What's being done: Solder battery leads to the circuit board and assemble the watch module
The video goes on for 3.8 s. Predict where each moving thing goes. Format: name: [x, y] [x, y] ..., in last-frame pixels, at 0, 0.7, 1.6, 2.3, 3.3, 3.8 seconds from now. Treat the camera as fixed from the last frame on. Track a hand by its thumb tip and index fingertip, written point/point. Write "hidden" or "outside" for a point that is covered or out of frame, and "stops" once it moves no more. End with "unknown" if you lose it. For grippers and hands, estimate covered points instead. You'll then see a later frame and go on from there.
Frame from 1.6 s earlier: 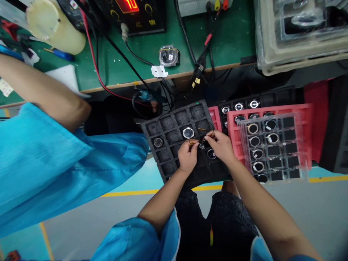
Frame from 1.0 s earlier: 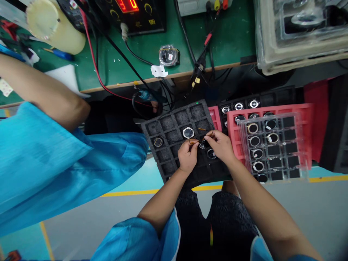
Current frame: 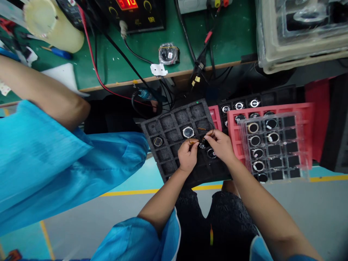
small watch module with orange flex cable: [202, 144] [202, 144] [200, 145] [200, 143] [246, 255] hidden
left hand: [197, 142]/[197, 142] [197, 142]/[197, 142] [200, 150]/[199, 148] [203, 144]/[197, 140] outside/[230, 241] unknown
right hand: [206, 136]/[205, 137] [205, 136]/[205, 137] [231, 130]/[229, 132] [226, 173]/[228, 168] outside/[233, 224] unknown

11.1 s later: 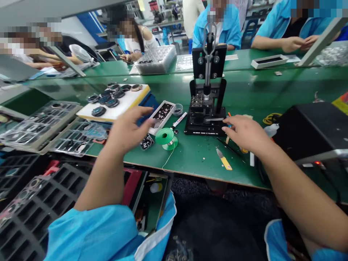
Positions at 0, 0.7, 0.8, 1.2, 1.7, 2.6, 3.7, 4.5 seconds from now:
round black smartwatch body: [98, 112] [98, 112] [98, 112] [98, 112] [101, 112] [195, 143] [196, 139] [196, 130]
black manual lever press: [207, 93] [204, 96] [207, 102] stops
left hand: [152, 119]/[152, 111] [209, 139]/[205, 130] [210, 145]/[207, 136] [199, 159]/[205, 143] [102, 122]/[102, 108] [197, 141]/[195, 137] [199, 137]/[193, 134] [195, 129]/[196, 126]
right hand: [225, 126]/[222, 123] [221, 126]/[217, 122] [221, 128]/[217, 125] [222, 133]/[217, 132] [223, 133]/[215, 132] [224, 136]/[216, 137] [221, 136]/[213, 137] [219, 130]/[211, 129]

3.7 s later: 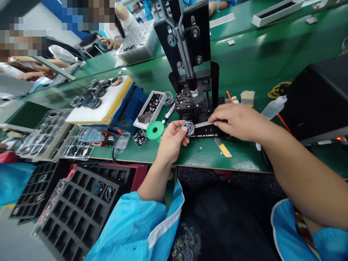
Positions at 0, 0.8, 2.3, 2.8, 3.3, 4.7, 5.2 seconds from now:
round black smartwatch body: [189, 128] [190, 118] stops
black manual lever press: [193, 86] [193, 86] hidden hidden [203, 90] hidden [195, 86]
left hand: [191, 126]/[185, 124] [188, 117]/[190, 113] unknown
right hand: [216, 121]/[208, 124] [215, 114]/[207, 114] [214, 118]/[209, 117] [213, 119]/[211, 118] [212, 120]/[211, 118] [218, 115]/[213, 115] [220, 115]/[214, 116]

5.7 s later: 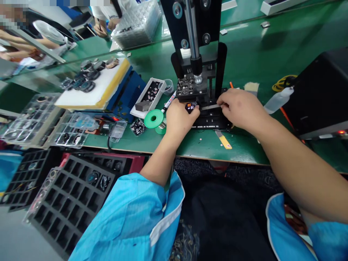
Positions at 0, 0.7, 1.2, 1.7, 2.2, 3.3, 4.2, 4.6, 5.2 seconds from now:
round black smartwatch body: [190, 107] [202, 113] [209, 115] [207, 117] [204, 118] [211, 114] [205, 117] [204, 117] [202, 116]
left hand: [196, 107]/[191, 109] [204, 121]/[201, 105] [210, 124]/[212, 107] [209, 125]/[210, 109] [207, 126]/[206, 110] [208, 121]/[211, 106] [204, 123]/[207, 107] [201, 124]/[205, 109] [199, 119]/[202, 110]
right hand: [224, 105]/[217, 106] [204, 119]/[195, 115] [206, 119]/[200, 116] unknown

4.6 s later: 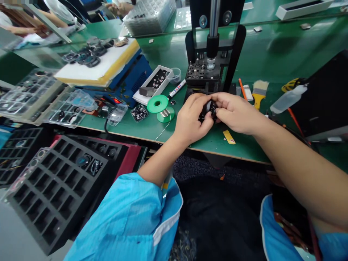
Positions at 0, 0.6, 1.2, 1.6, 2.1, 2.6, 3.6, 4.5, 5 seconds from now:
round black smartwatch body: [210, 109] [208, 108] [207, 108] [205, 106] [207, 102] [208, 102] [210, 104] [207, 106] [207, 109]
left hand: [207, 115]/[212, 99] [205, 109]/[209, 100] [202, 110]/[208, 100] [205, 109]/[206, 97] [209, 110]/[205, 95] [212, 110]/[205, 96] [210, 108]/[206, 95] [208, 107]/[205, 100] [207, 106]/[208, 102]
right hand: [216, 115]/[202, 108] [212, 114]/[201, 108] [211, 114]/[203, 110] [212, 111]/[201, 104] [213, 111]/[208, 98] [214, 108]/[212, 102] [217, 100]/[218, 102] [213, 114]/[215, 114] [207, 105]/[214, 104]

